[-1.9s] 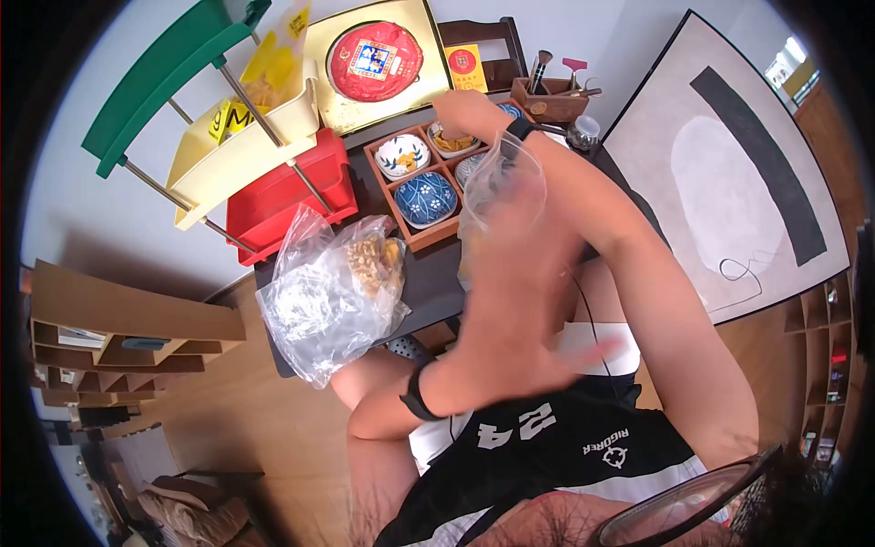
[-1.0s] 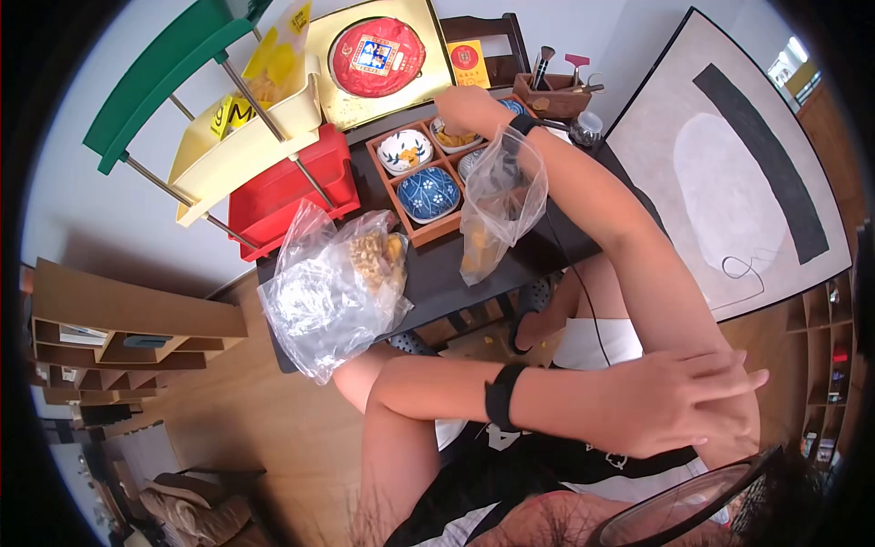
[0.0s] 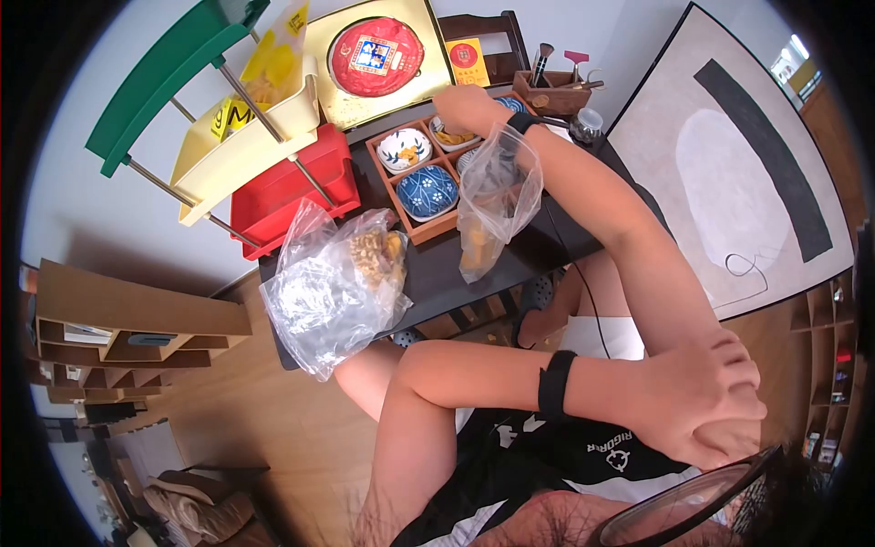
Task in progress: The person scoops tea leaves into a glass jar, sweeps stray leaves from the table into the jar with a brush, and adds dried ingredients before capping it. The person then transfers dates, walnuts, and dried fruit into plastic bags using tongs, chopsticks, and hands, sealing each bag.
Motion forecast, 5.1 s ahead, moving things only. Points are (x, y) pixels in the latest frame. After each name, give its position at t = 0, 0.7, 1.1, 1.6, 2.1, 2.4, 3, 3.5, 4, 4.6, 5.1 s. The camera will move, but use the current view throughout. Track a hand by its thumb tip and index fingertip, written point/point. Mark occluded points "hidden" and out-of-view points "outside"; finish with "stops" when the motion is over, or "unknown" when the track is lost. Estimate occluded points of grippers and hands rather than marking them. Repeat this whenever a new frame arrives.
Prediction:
clear zip bag of yellow dried fruit: (496, 202) (496, 202) (496, 202) (496, 202) (496, 202) (496, 202) (496, 202) (481, 200) (482, 222) (464, 201) (461, 203)
left hand: (710, 464)/(746, 417) (721, 443)/(742, 411) (721, 417)/(726, 370) (699, 501)/(733, 479) (721, 443)/(743, 403) (721, 441)/(749, 405) (513, 306)/(490, 283) (480, 266)/(446, 235) (462, 278)/(445, 251) (441, 254)/(440, 252) (440, 254)/(440, 251)
right hand: (452, 123)/(450, 117) (458, 124)/(453, 115) (458, 126)/(451, 117) (458, 124)/(452, 115) (453, 123)/(449, 118) (452, 120)/(449, 118) (456, 124)/(456, 113) (471, 108)/(470, 97) (484, 122)/(476, 110) (475, 106)/(469, 103) (475, 109)/(470, 105)

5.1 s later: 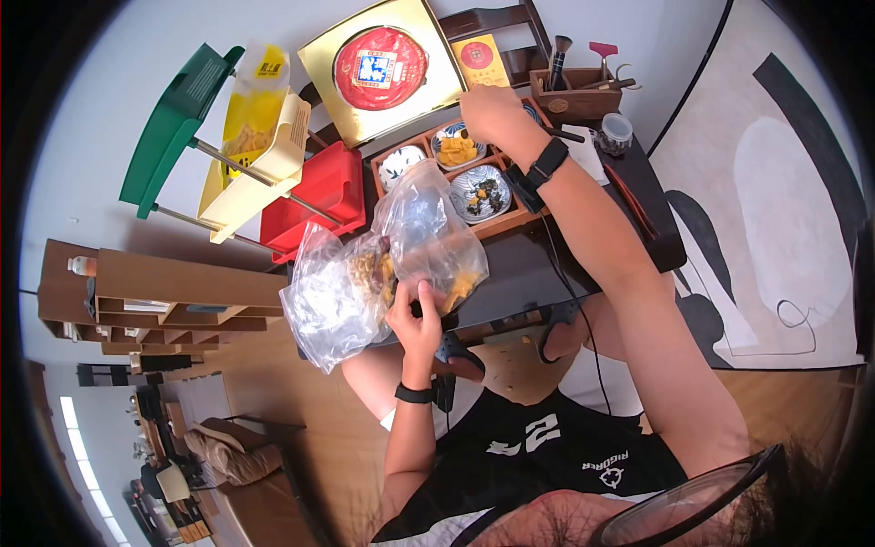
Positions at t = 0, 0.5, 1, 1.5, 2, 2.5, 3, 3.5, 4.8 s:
clear zip bag of yellow dried fruit: (431, 241) (433, 242) (424, 243) (416, 237) (413, 238) (415, 241) stops
dark tea tongs: hidden (431, 118) (424, 159) (457, 132) (454, 141) (412, 125) (433, 115) (462, 140) (462, 149)
yellow dried fruit slice: hidden (417, 132) (441, 259) hidden hidden hidden hidden hidden hidden
yellow dried fruit slice: hidden hidden hidden hidden hidden (404, 141) (412, 244) hidden hidden
left hand: (422, 283)/(425, 278) (423, 282)/(428, 278) (411, 285)/(414, 283) (406, 287)/(392, 277) (407, 287)/(387, 271) (411, 289)/(389, 274) (403, 291)/(391, 270) (397, 293)/(387, 277) (394, 290)/(381, 267)
right hand: (476, 122)/(474, 117) (452, 121)/(466, 123) (447, 159)/(451, 152) (465, 124)/(467, 112) (466, 133)/(464, 126) (438, 126)/(440, 123) (440, 132)/(445, 118) (483, 138)/(480, 125) (473, 148)/(483, 134)

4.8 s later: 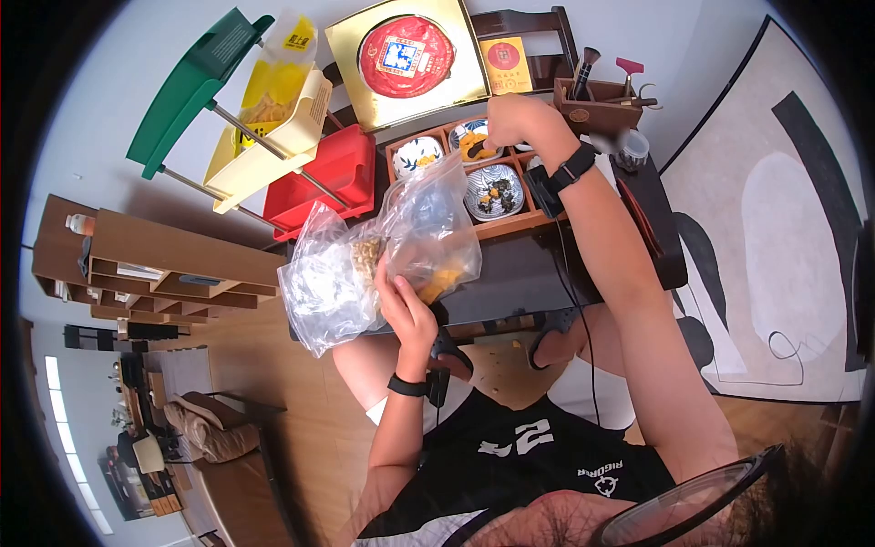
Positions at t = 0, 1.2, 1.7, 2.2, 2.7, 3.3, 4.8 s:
dark tea tongs: (480, 146) hidden (480, 131) (481, 129) (478, 128) (476, 129) (481, 139)
right hand: (491, 147)/(502, 134) (479, 131)/(477, 127) (499, 122)/(495, 114) (505, 122)/(502, 112) (497, 128)/(503, 112) (494, 126)/(497, 116) (489, 121)/(488, 115)

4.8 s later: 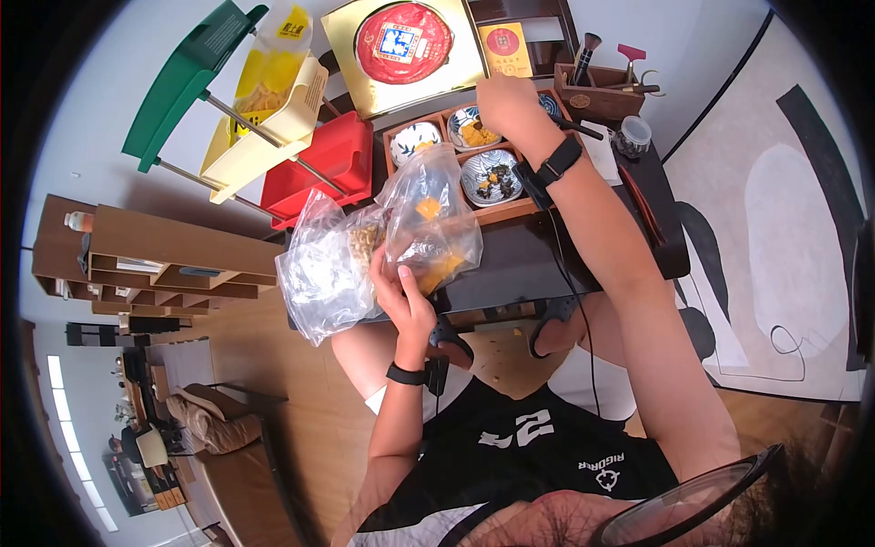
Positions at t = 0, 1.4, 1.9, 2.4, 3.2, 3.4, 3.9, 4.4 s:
dark tea tongs: (480, 124) (412, 149) (416, 126) (410, 107) (472, 127) (470, 129) (474, 131) (464, 110)
yellow dried fruit slice: hidden hidden hidden hidden hidden hidden (473, 140) (449, 117)
right hand: (488, 106)/(487, 100) (431, 146)/(436, 145) (425, 149)/(422, 136) (414, 129)/(414, 107) (493, 122)/(491, 114) (493, 122)/(492, 114) (487, 130)/(504, 120) (480, 114)/(488, 110)

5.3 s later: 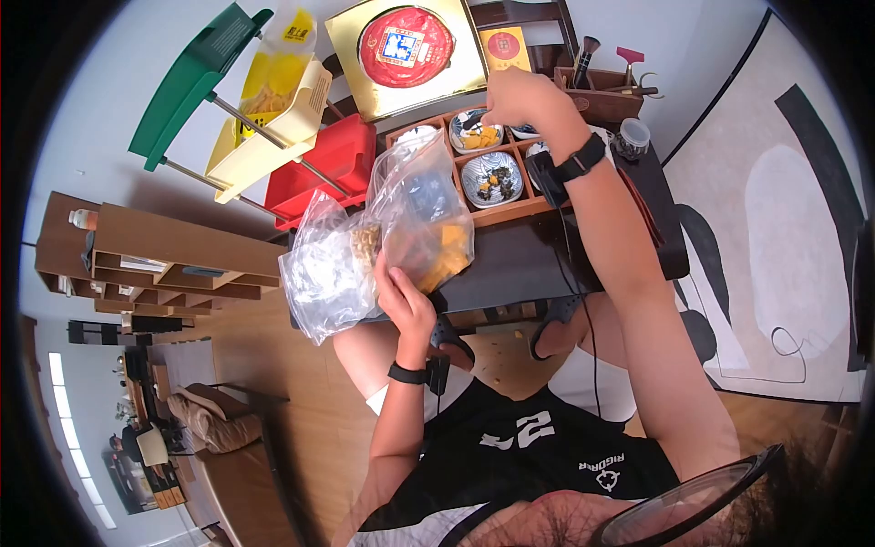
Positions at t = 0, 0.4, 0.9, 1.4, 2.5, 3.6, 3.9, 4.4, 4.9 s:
dark tea tongs: (477, 119) (477, 133) (478, 135) (477, 121) (478, 119) (478, 121) (471, 131) (473, 137) (478, 119)
right hand: (486, 118)/(497, 103) (488, 136)/(499, 113) (491, 137)/(501, 115) (496, 122)/(494, 106) (492, 123)/(493, 110) (488, 109)/(486, 104) (485, 120)/(483, 113) (490, 125)/(487, 117) (494, 108)/(491, 102)

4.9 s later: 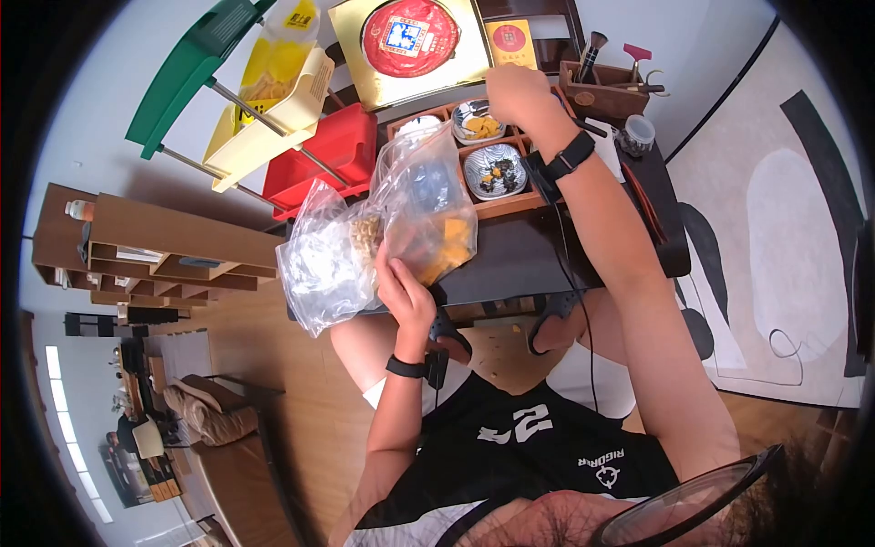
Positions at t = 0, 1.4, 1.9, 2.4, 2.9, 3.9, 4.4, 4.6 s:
right hand: (499, 100)/(496, 94) (500, 118)/(495, 109) (503, 114)/(498, 104) (502, 114)/(497, 106) (501, 113)/(497, 103) (505, 111)/(501, 105) (493, 110)/(490, 104) (491, 115)/(487, 108)

